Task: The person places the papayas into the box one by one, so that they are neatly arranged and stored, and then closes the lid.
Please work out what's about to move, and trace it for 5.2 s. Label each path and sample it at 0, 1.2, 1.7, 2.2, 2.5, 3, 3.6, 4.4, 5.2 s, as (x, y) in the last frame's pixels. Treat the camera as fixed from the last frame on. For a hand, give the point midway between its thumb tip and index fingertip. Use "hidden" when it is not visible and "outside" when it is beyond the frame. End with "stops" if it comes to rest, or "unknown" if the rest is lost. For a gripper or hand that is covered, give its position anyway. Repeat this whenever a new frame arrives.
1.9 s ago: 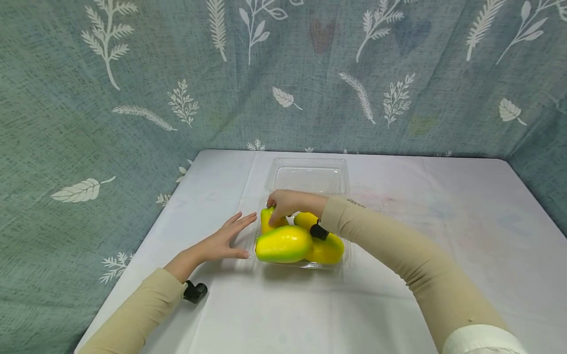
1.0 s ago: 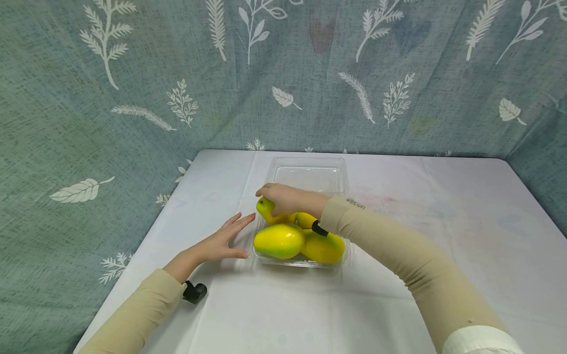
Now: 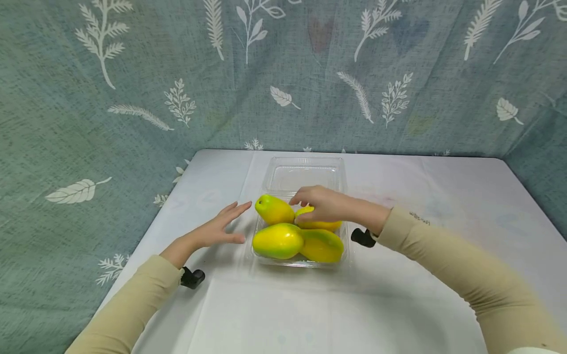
right hand: (282, 212) (267, 236) (265, 240) (289, 196) (318, 169) (337, 173) (336, 184) (335, 176) (343, 141)

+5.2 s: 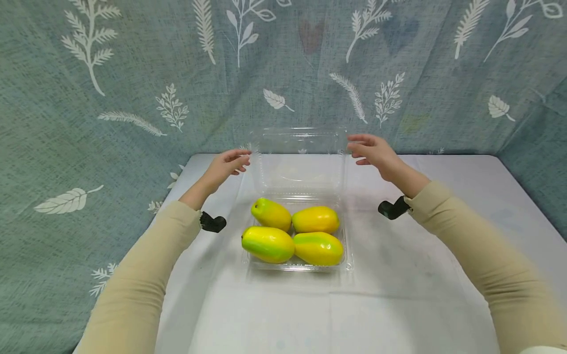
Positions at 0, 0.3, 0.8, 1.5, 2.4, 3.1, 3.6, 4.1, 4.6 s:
clear plastic clamshell box: (298, 206) (298, 210) (297, 221) (298, 231) (299, 230) (304, 225) (308, 220) (308, 216) (305, 208)
left hand: (239, 155) (230, 156) (217, 180) (230, 241) (239, 254) (250, 260) (253, 253) (245, 210) (240, 184)
right hand: (336, 142) (341, 147) (345, 188) (340, 246) (341, 250) (341, 245) (344, 240) (352, 209) (301, 224)

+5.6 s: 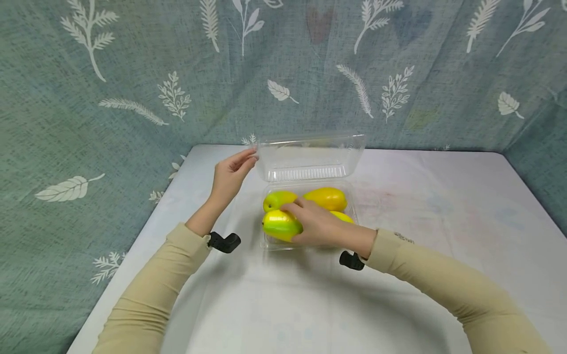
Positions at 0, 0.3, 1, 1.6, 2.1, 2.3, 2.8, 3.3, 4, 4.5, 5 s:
clear plastic clamshell box: (310, 196) (313, 196) (317, 197) (318, 199) (318, 200) (319, 204) (320, 210) stops
yellow papaya with green streak: (283, 225) (292, 231) (303, 237) (305, 241) (307, 233) stops
left hand: (246, 155) (246, 155) (250, 159) (251, 163) (251, 170) (250, 178) (252, 198) (251, 201) (249, 213) (257, 228) (260, 236)
right hand: (275, 224) (283, 228) (290, 236) (290, 234) (306, 192) (329, 183) (371, 170) (366, 181) (359, 209) (355, 224) (357, 223)

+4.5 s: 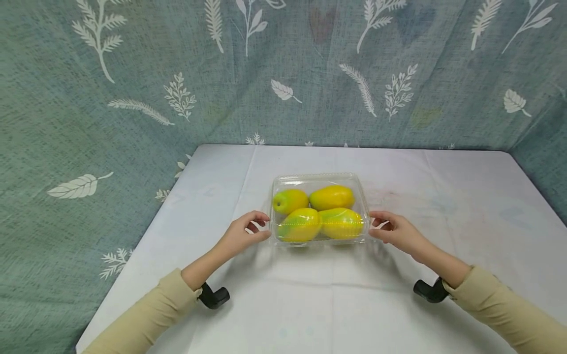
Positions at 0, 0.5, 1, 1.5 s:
left hand: (260, 226) (263, 233) (265, 236) (266, 230)

